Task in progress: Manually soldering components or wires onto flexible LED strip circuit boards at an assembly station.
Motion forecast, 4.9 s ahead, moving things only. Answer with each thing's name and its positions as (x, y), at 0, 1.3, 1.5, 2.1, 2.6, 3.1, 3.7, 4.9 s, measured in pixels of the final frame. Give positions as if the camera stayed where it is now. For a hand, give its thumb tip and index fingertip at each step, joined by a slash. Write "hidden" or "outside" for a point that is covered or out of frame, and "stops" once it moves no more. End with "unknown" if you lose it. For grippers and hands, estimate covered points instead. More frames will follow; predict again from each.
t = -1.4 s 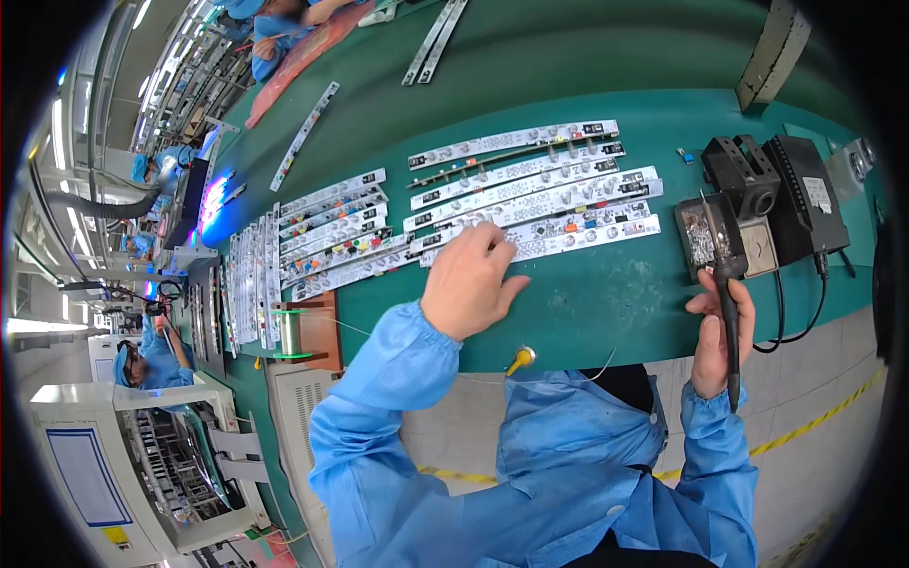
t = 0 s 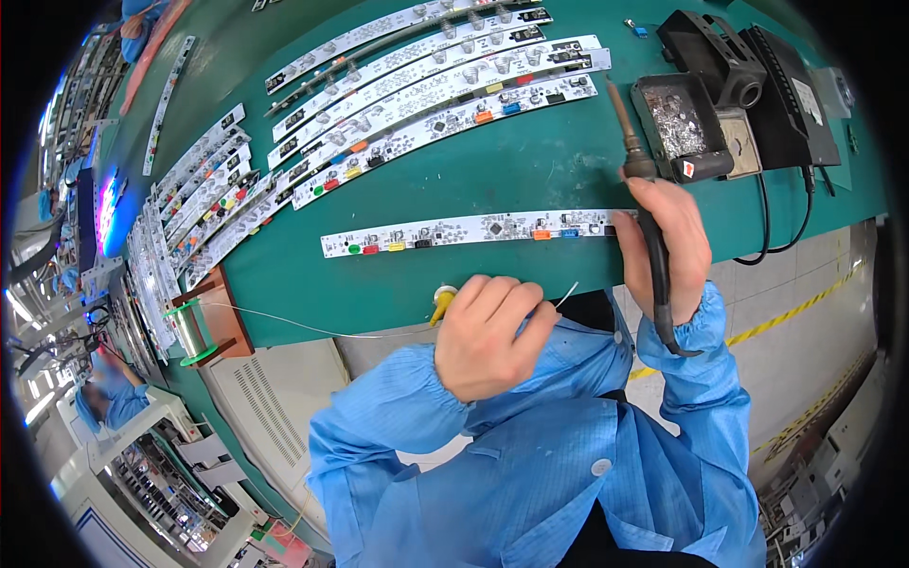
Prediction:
soldering iron: (642, 177) (696, 219) (695, 218) (698, 218) (723, 219) (664, 203) (650, 244) (669, 196)
solder wire: (560, 301) (581, 257) (581, 255) (585, 255) (595, 255) (566, 317) stops
white LED strip circuit board: (476, 229) (486, 237) (485, 235) (486, 234) (492, 224) (490, 224) (527, 221) (502, 246)
left hand: (542, 323)/(550, 310) (570, 268)/(562, 278) (571, 263)/(566, 273) (577, 262)/(572, 272) (586, 273)/(578, 277) (347, 262)/(330, 237) (370, 283)/(363, 249) (356, 298)/(347, 276)
right hand: (631, 217)/(638, 180) (716, 211)/(693, 203) (712, 211)/(691, 202) (714, 213)/(692, 204) (720, 255)/(724, 215) (655, 223)/(656, 191) (644, 296)/(638, 248) (641, 238)/(663, 198)

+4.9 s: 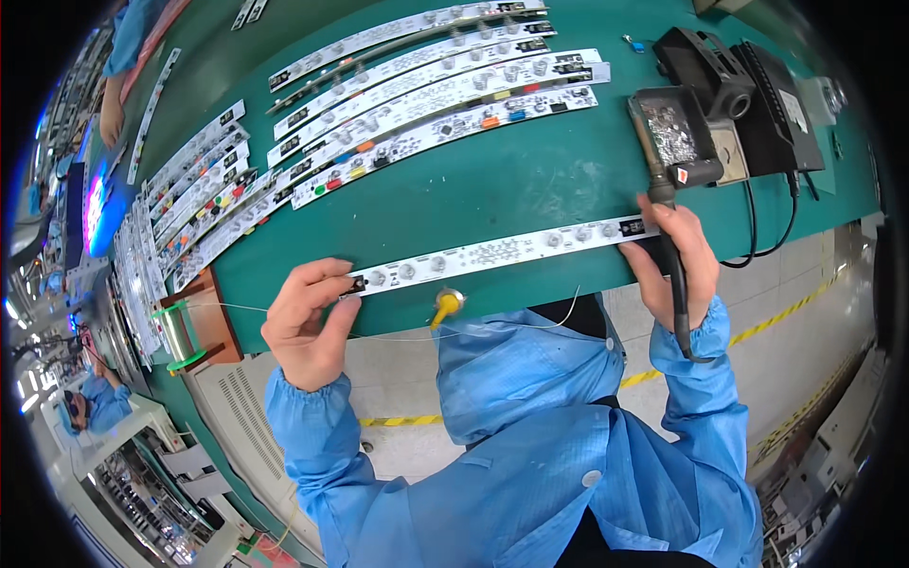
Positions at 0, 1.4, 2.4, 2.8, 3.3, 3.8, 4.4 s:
soldering iron: (663, 202) (673, 200) (713, 191) (738, 225) (622, 242) (605, 224) (704, 221)
solder wire: (565, 318) (565, 318) (565, 318) (565, 318) (565, 318) (569, 333) (579, 297)
white LED strip circuit board: (497, 253) (493, 270) (224, 237) stops
white LED strip circuit board: (440, 114) (440, 114) (435, 85) (520, 241) (422, 235) (467, 271) (498, 266)
left hand: (354, 302)/(347, 278) (319, 327)/(316, 299) (361, 132)/(365, 115) (474, 264)/(480, 252) (465, 239)/(475, 213) (548, 345)/(555, 332) (564, 316)/(566, 315)
right hand: (636, 243)/(659, 203) (672, 247)/(679, 197) (697, 242)/(712, 186) (674, 252)/(740, 225) (596, 294)/(597, 271) (608, 257)/(605, 238) (737, 289)/(715, 211)

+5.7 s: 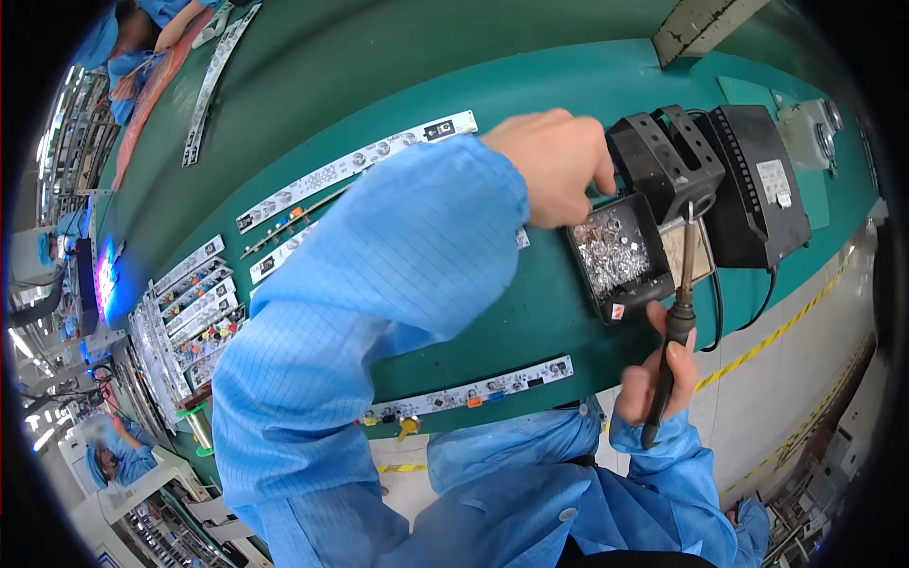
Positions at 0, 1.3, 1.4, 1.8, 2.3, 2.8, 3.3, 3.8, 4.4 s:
soldering iron: (679, 324) (714, 347) (731, 342) (756, 318) (717, 230) stops
white LED strip circuit board: (462, 396) (462, 396) (462, 396) (462, 396) (449, 381) (445, 367) hidden hidden hidden
left hand: (576, 194)/(596, 182) (359, 201)/(393, 205) (331, 257)/(353, 261) (278, 443)/(278, 450) (376, 428)/(363, 416) (371, 400)/(361, 377) (361, 424)/(335, 390) (379, 408)/(357, 379) (389, 437)/(365, 410)
right hand: (624, 372)/(670, 341) (704, 394)/(709, 333) (730, 370)/(731, 329) (758, 292)/(742, 279) (710, 286)/(711, 238) outside outside outside outside

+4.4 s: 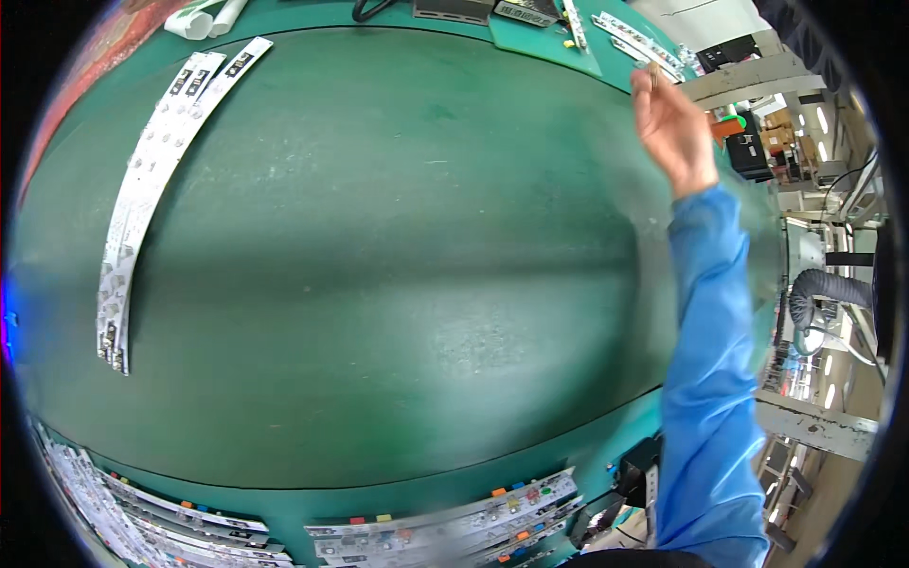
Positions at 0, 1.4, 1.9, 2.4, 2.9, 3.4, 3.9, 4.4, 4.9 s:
small metal coil spring: hidden hidden hidden hidden (603, 522) outside outside outside outside
small metal coil spring: hidden hidden hidden hidden (602, 523) outside outside outside outside
right hand: (661, 75)/(645, 63) (608, 67)/(630, 96) (613, 474)/(616, 459) (616, 456)/(607, 442) (612, 527)/(607, 523) outside outside outside/(567, 565) outside

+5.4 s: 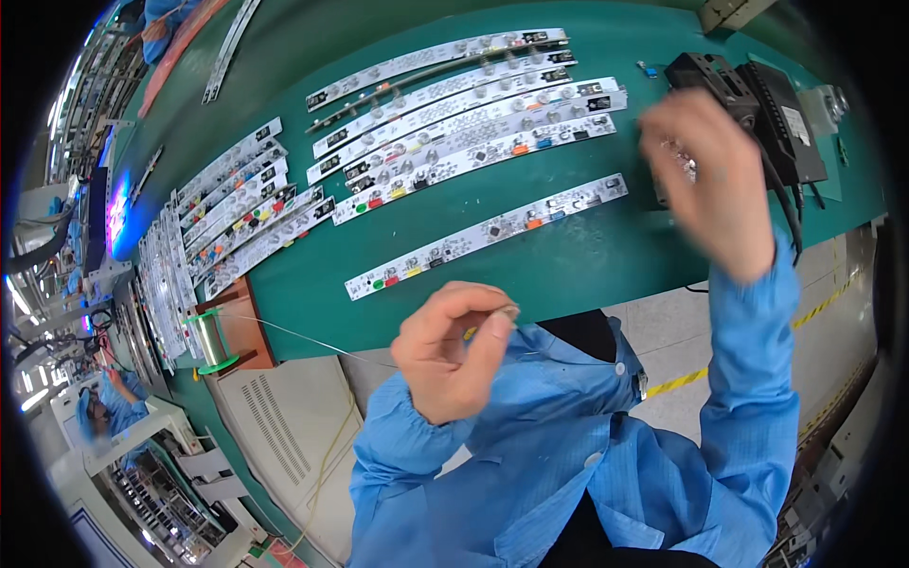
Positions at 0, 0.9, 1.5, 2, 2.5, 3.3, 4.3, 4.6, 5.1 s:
soldering iron: (767, 163) (747, 170) (646, 201) (650, 205) (653, 202) (655, 200) (654, 203) (648, 175) (677, 226)
solder wire: (362, 356) (362, 356) (362, 356) (362, 356) (362, 356) (362, 356) (362, 356) (362, 356) (454, 375)
white LED strip circuit board: (490, 231) (491, 243) (502, 276) (502, 274) (518, 269) (533, 277) (498, 272) (486, 243) (492, 245)
small metal coil spring: (508, 312) hidden hidden (565, 260) hidden hidden hidden hidden hidden
left hand: (501, 320)/(505, 300) (505, 242)/(507, 229) (486, 300)/(497, 287) (545, 263)/(566, 250) (550, 253)/(580, 249) (570, 254)/(601, 247) (568, 264)/(581, 255) (564, 240)/(571, 228) (522, 377)/(528, 364)
right hand: (659, 147)/(652, 119) (779, 174)/(761, 150) (625, 264)/(632, 240) (618, 268)/(625, 241) (615, 274)/(620, 240) (617, 271)/(620, 237) (628, 260)/(635, 232) (624, 236)/(630, 202) (661, 283)/(686, 244)

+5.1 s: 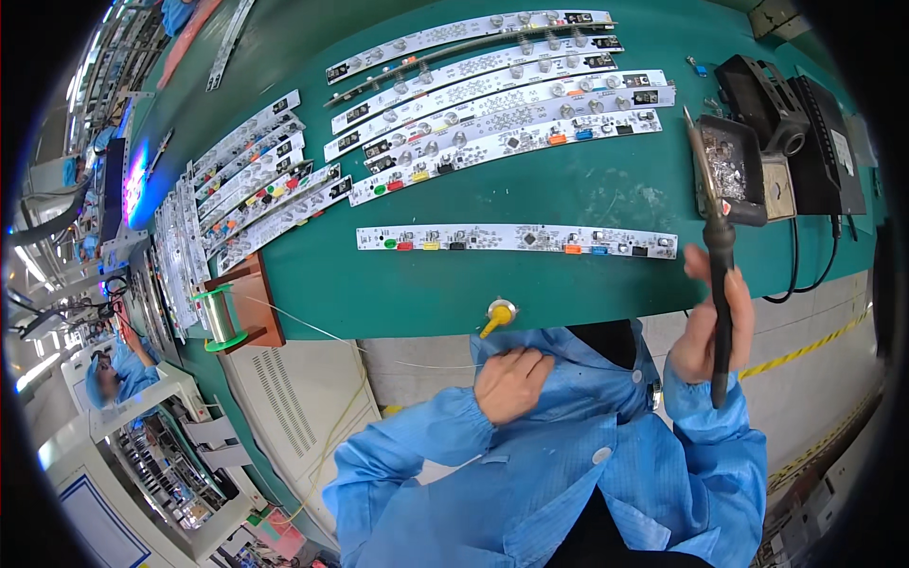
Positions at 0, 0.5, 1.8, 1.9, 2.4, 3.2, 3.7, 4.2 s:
soldering iron: (719, 244) (755, 233) (720, 253) (720, 253) (762, 271) (702, 228) (732, 243) (740, 226)
solder wire: (469, 366) (626, 347) (608, 271) (609, 271) (610, 270) (585, 290) stops
white LED strip circuit board: (518, 239) (518, 239) (521, 243) (520, 244) (516, 242) (510, 243) (533, 247) (528, 263)
left hand: (537, 374)/(545, 361) (593, 361)/(600, 352) (597, 286)/(592, 287) (598, 285)/(593, 286) (596, 290)/(594, 294) (379, 257)/(362, 242) (363, 272)/(356, 253) (370, 295)/(363, 278)
right hand: (692, 300)/(725, 265) (732, 316)/(765, 259) (727, 259)/(725, 239) (729, 259)/(727, 237) (778, 321)/(777, 282) (686, 256)/(694, 230) (686, 266)/(727, 250) (712, 262)/(742, 231)

